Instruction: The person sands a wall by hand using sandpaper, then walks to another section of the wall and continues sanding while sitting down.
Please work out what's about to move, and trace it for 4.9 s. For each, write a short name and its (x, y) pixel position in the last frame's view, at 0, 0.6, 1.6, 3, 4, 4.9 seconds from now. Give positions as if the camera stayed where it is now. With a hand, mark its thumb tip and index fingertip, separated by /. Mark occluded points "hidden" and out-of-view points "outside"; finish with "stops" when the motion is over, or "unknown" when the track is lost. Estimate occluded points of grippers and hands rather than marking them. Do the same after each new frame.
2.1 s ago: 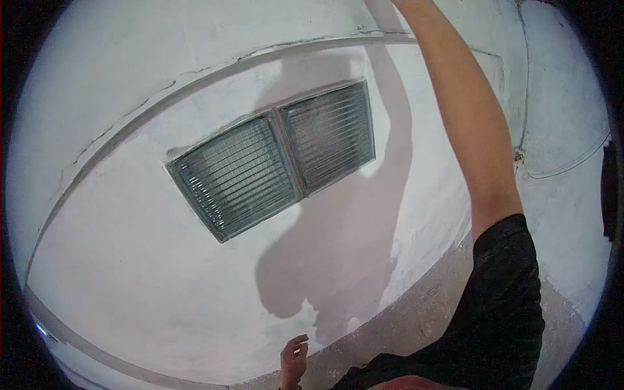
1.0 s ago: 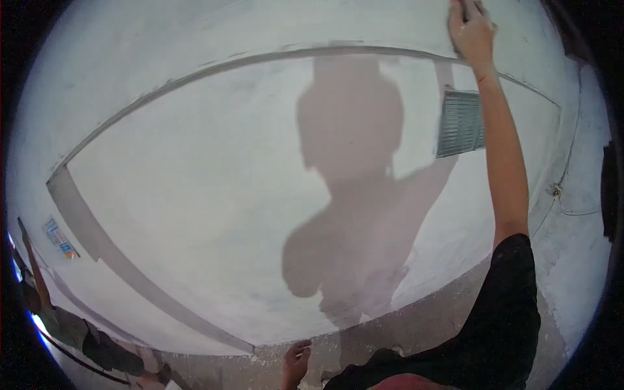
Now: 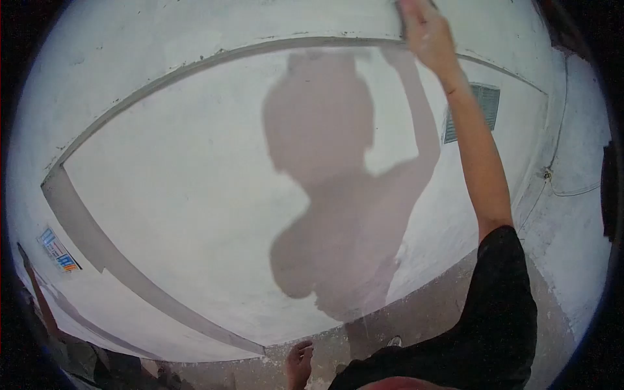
folded sheet of sandpaper: (413, 12) (401, 50) (356, 117) (416, 323) outside (292, 226)
left hand: (309, 349)/(309, 342) (318, 348)/(319, 342) (305, 369)/(304, 363) (415, 327)/(405, 314) outside (197, 380)/(188, 371)
right hand: outside (400, 67)/(403, 43) (349, 144)/(350, 132) (423, 326)/(417, 327) outside (291, 238)/(302, 220)

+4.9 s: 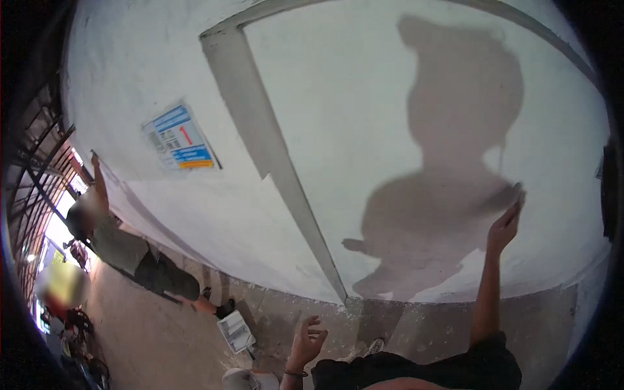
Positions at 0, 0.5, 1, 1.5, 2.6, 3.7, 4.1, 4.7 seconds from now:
folded sheet of sandpaper: (516, 196) (474, 48) (367, 32) (319, 33) (408, 46) (539, 134) (538, 145) (591, 149)
left hand: (328, 332)/(317, 318) (312, 304)/(309, 289) (259, 299)/(258, 288) (246, 296)/(249, 287) (257, 288)/(260, 281) (392, 279)/(393, 268) (398, 277)/(397, 265) (386, 274)/(385, 264)
right hand: (514, 206)/(523, 193) (465, 59)/(481, 37) (338, 43)/(343, 20) (310, 54)/(299, 33) (383, 64)/(385, 45) (546, 141)/(552, 126) (544, 154)/(552, 139) (583, 147)/(582, 139)

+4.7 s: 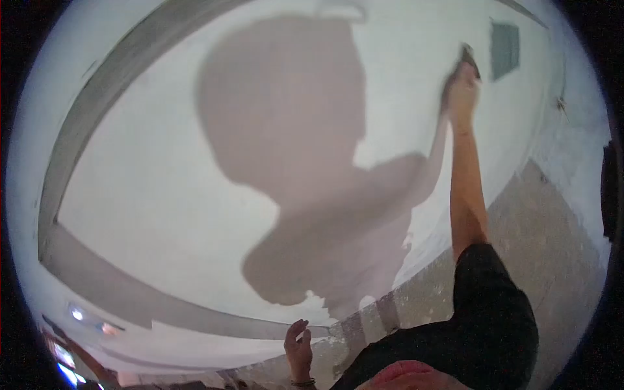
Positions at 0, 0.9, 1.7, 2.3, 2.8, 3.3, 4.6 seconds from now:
folded sheet of sandpaper: (469, 62) (189, 166) (154, 240) (227, 175) (416, 81) (448, 93) (429, 137)
left hand: (308, 330)/(303, 321) (239, 374)/(234, 364) (216, 385)/(215, 378) (235, 371)/(235, 363) (314, 325)/(311, 317) (355, 290)/(351, 282) (277, 338)/(279, 331)
right hand: (455, 70)/(449, 60) (204, 186)/(200, 157) (163, 246)/(145, 236) (211, 200)/(212, 170) (397, 99)/(403, 76) (445, 111)/(444, 89) (409, 147)/(415, 134)

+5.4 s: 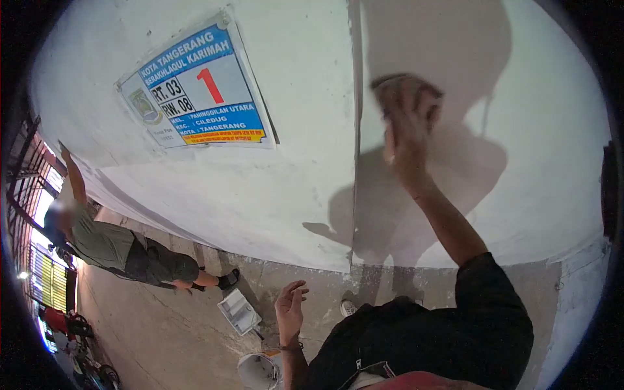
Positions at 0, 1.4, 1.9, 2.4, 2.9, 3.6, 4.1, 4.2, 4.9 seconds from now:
folded sheet of sandpaper: (406, 97) (314, 319) (314, 319) (314, 319) (322, 338) outside hidden outside outside
left hand: (298, 289)/(301, 282) (377, 302)/(374, 297) (327, 333)/(328, 327) (268, 346)/(269, 343) (274, 358)/(276, 355) outside unknown
right hand: (388, 122)/(387, 94) (444, 286)/(440, 284) (391, 334)/(390, 332) (308, 328)/(311, 326) (321, 341)/(323, 339) outside unknown

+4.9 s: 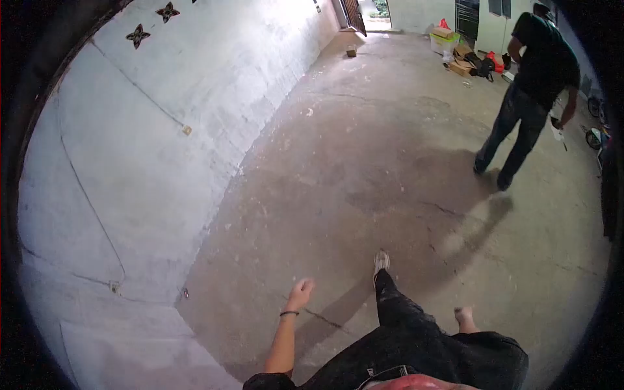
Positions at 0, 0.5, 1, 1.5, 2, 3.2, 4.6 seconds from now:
folded sheet of sandpaper: (459, 315) (422, 147) (422, 128) (417, 71) (401, 32) (353, 6) (313, 14)
left hand: (314, 283)/(312, 282) (326, 250)/(324, 255) (324, 88)/(323, 92) (345, 69)/(345, 72) (347, 54)/(346, 57) (325, 30)/(326, 32) (310, 24)/(308, 23)
right hand: (454, 313)/(457, 313) (420, 141)/(419, 139) (419, 124)/(422, 128) (414, 68)/(417, 71) (400, 29)/(403, 32) (352, 6)/(352, 7) (313, 16)/(312, 13)

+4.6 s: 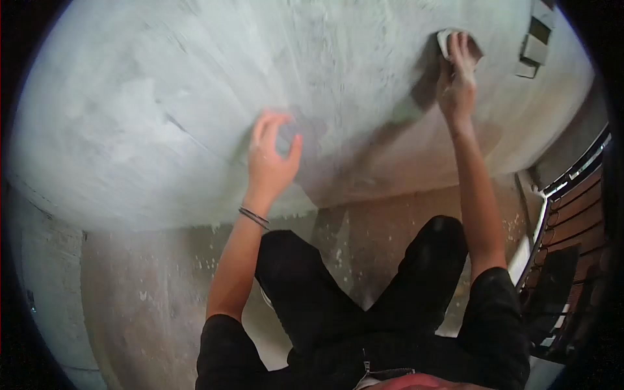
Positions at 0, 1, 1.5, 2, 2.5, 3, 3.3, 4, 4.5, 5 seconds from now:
folded sheet of sandpaper: (458, 46) (451, 89) (509, 71) (457, 6) (416, 5) (347, 33) (387, 15) (391, 49) (467, 55) (480, 73)
left hand: (291, 130)/(282, 107) (274, 184)/(271, 152) (331, 158)/(329, 140) (312, 170)/(315, 155) (288, 155)/(286, 129) (309, 144)/(314, 130) (310, 157)/(315, 144) (320, 150)/(324, 140) (309, 149)/(312, 143) (313, 151)/(317, 145)
right hand: (446, 54)/(452, 33) (447, 96)/(446, 77) (507, 85)/(510, 62) (440, 8)/outside (387, 19)/outside (354, 48)/(340, 27) (374, 32)/(372, 8) (378, 69)/(375, 45) (441, 68)/(443, 46) (448, 67)/(460, 55)

